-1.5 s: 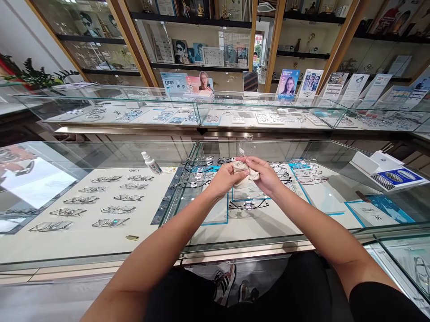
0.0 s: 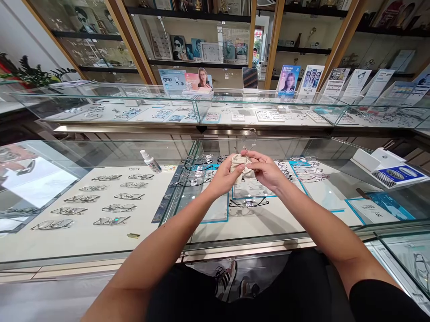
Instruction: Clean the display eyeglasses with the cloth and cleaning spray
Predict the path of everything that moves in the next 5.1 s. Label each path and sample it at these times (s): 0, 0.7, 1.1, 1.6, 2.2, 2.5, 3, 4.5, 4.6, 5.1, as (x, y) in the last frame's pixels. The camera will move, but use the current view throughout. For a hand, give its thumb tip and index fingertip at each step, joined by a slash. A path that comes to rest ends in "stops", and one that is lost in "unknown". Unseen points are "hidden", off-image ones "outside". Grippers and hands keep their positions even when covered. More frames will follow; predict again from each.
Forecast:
thin rose-gold eyeglasses: (245, 157) (245, 154) (247, 154) (247, 154) (265, 143) (262, 144) (233, 108) (238, 89) (235, 89) (231, 89)
beige cleaning cloth: (241, 165) (242, 168) (241, 169) (242, 167) (216, 158) (218, 157) (195, 95) (174, 107) (169, 105) (170, 103)
left hand: (250, 164)/(244, 164) (244, 158)/(245, 166) (249, 164)/(243, 167) (245, 157)/(243, 167) (231, 153)/(220, 165) (228, 151)/(227, 159) (226, 101)/(210, 73) (228, 113)/(194, 72) (224, 108)/(190, 68) (223, 99)/(187, 67)
right hand: (245, 166)/(241, 153) (246, 158)/(241, 158) (245, 158)/(240, 160) (247, 156)/(243, 156) (263, 143)/(261, 143) (263, 144)/(263, 150) (263, 116)/(268, 126) (254, 123)/(268, 74) (255, 115)/(266, 75) (254, 103)/(266, 81)

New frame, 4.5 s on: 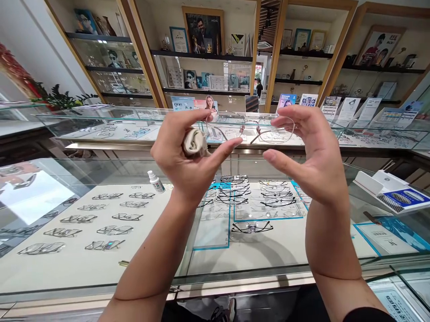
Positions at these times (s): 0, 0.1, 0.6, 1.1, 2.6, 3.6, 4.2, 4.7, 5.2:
thin rose-gold eyeglasses: (249, 128) (246, 127) (243, 126) (243, 126) (235, 121) (238, 124) (236, 123) (236, 123) (239, 119)
beige cleaning cloth: (195, 142) (191, 141) (191, 138) (192, 137) (188, 130) (192, 135) (195, 139) (195, 139) (198, 136)
left hand: (240, 146)/(214, 115) (236, 141)/(211, 112) (235, 134)/(208, 110) (236, 136)/(209, 111) (220, 130)/(201, 112) (234, 137)/(204, 111) (237, 137)/(204, 105) (236, 135)/(205, 107) (233, 132)/(208, 108)
right hand: (263, 155)/(275, 117) (263, 147)/(273, 118) (263, 138)/(272, 120) (263, 139)/(270, 120) (282, 122)/(269, 132) (256, 137)/(262, 112) (253, 138)/(257, 121) (252, 138)/(256, 123) (257, 136)/(264, 115)

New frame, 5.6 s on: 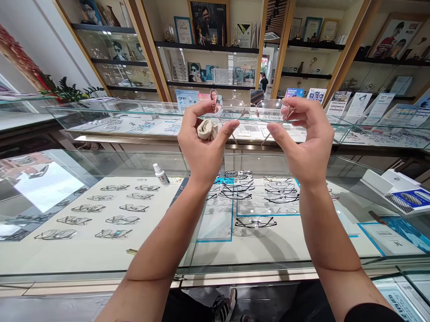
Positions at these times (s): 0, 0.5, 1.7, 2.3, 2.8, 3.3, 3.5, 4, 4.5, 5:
thin rose-gold eyeglasses: (251, 111) (251, 109) (251, 114) (252, 112) (247, 112) (242, 110) (243, 111) (241, 112) (243, 116) (243, 118)
left hand: (237, 122)/(218, 105) (239, 124)/(217, 103) (245, 128)/(214, 103) (244, 128)/(215, 104) (241, 123)/(215, 102) (236, 126)/(202, 100) (238, 126)/(202, 101) (235, 128)/(200, 102) (237, 127)/(206, 102) (237, 128)/(204, 98)
right hand: (270, 125)/(279, 103) (271, 127)/(279, 103) (268, 131)/(273, 113) (273, 129)/(279, 106) (270, 128)/(276, 104) (265, 130)/(273, 102) (285, 119)/(275, 104) (282, 114)/(273, 109) (287, 115)/(271, 112) (283, 114)/(272, 113)

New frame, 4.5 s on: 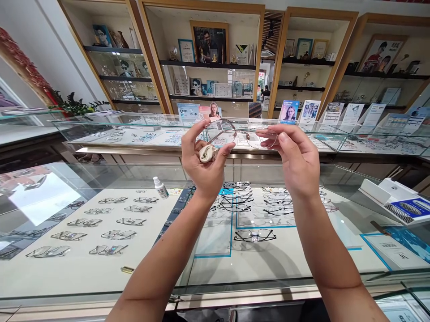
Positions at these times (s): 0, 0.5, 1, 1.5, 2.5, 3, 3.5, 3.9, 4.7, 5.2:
thin rose-gold eyeglasses: (241, 135) (240, 137) (245, 140) (252, 144) (253, 144) (252, 139) (245, 138) (270, 163) (283, 183) (279, 186)
beige cleaning cloth: (208, 154) (211, 155) (217, 156) (230, 164) (232, 161) (236, 164) (229, 158) (265, 161) (282, 176) (281, 170)
left hand: (235, 145)/(206, 123) (235, 145)/(205, 120) (242, 150)/(213, 121) (255, 158)/(228, 129) (258, 158)/(238, 127) (257, 150)/(249, 156) (247, 144)/(244, 149) (266, 164)/(263, 165) (276, 181)/(277, 175) (283, 174)/(275, 173)
right hand: (280, 135)/(266, 131) (276, 134)/(267, 132) (273, 140)/(266, 130) (265, 146)/(261, 151) (263, 148)/(262, 155) (262, 142)/(258, 149) (254, 150)/(254, 159) (309, 165)/(323, 182) (301, 169)/(310, 180) (307, 165)/(316, 180)

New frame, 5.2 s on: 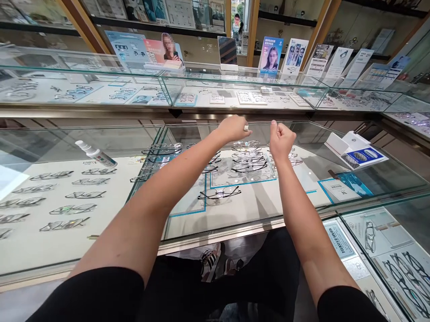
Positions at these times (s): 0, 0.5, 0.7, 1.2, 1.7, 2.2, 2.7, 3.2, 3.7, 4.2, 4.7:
beige cleaning cloth: (246, 128) (116, 180) (98, 198) (87, 206) (75, 215) stops
black-framed eyeglasses: (208, 168) (208, 168) (208, 168) (208, 168) (204, 168) (208, 155) (198, 138) (196, 138) (202, 142) (216, 143) (208, 153)
left hand: (251, 134)/(244, 134) (157, 166)/(142, 173) (126, 179)/(106, 192) (129, 173)/(125, 177) (197, 170)/(198, 170) (207, 155)/(204, 157) (196, 139)/(196, 143) (195, 141)/(197, 145) (201, 142)/(201, 148) (211, 150)/(212, 154) (192, 139)/(193, 144)
right hand: (274, 121)/(282, 137) (272, 119)/(281, 138) (270, 121)/(279, 139) (267, 122)/(277, 140) (265, 124)/(276, 141) (254, 126)/(265, 144) (200, 142)/(206, 144) (214, 140)/(216, 145) (229, 130)/(231, 129) (213, 142)/(216, 123) (224, 144)/(221, 129)

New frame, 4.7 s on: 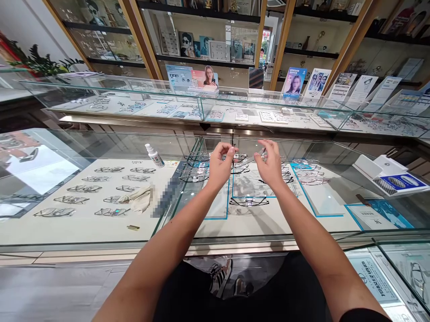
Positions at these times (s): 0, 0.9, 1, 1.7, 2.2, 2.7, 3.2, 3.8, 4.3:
black-framed eyeglasses: (245, 161) (245, 153) (244, 154) (251, 153) (252, 151) (256, 150) (250, 153) (242, 159) (247, 153)
small white spray bottle: (155, 157) (155, 157) (155, 157) (154, 154) (154, 159) (204, 142) (225, 156) stops
left hand: (237, 147)/(234, 152) (245, 155)/(242, 157) (245, 155)/(242, 158) (153, 145)/(159, 145) (160, 159)/(155, 155) (213, 140)/(208, 139) (211, 134)/(230, 159) (228, 142)/(230, 162) (229, 143)/(232, 160)
right hand: (257, 154)/(256, 141) (238, 163)/(236, 159) (237, 163)/(236, 159) (247, 158)/(244, 157) (250, 155)/(246, 156) (252, 151)/(249, 155) (247, 153)/(246, 160) (241, 159)/(238, 166) (246, 153)/(243, 158)

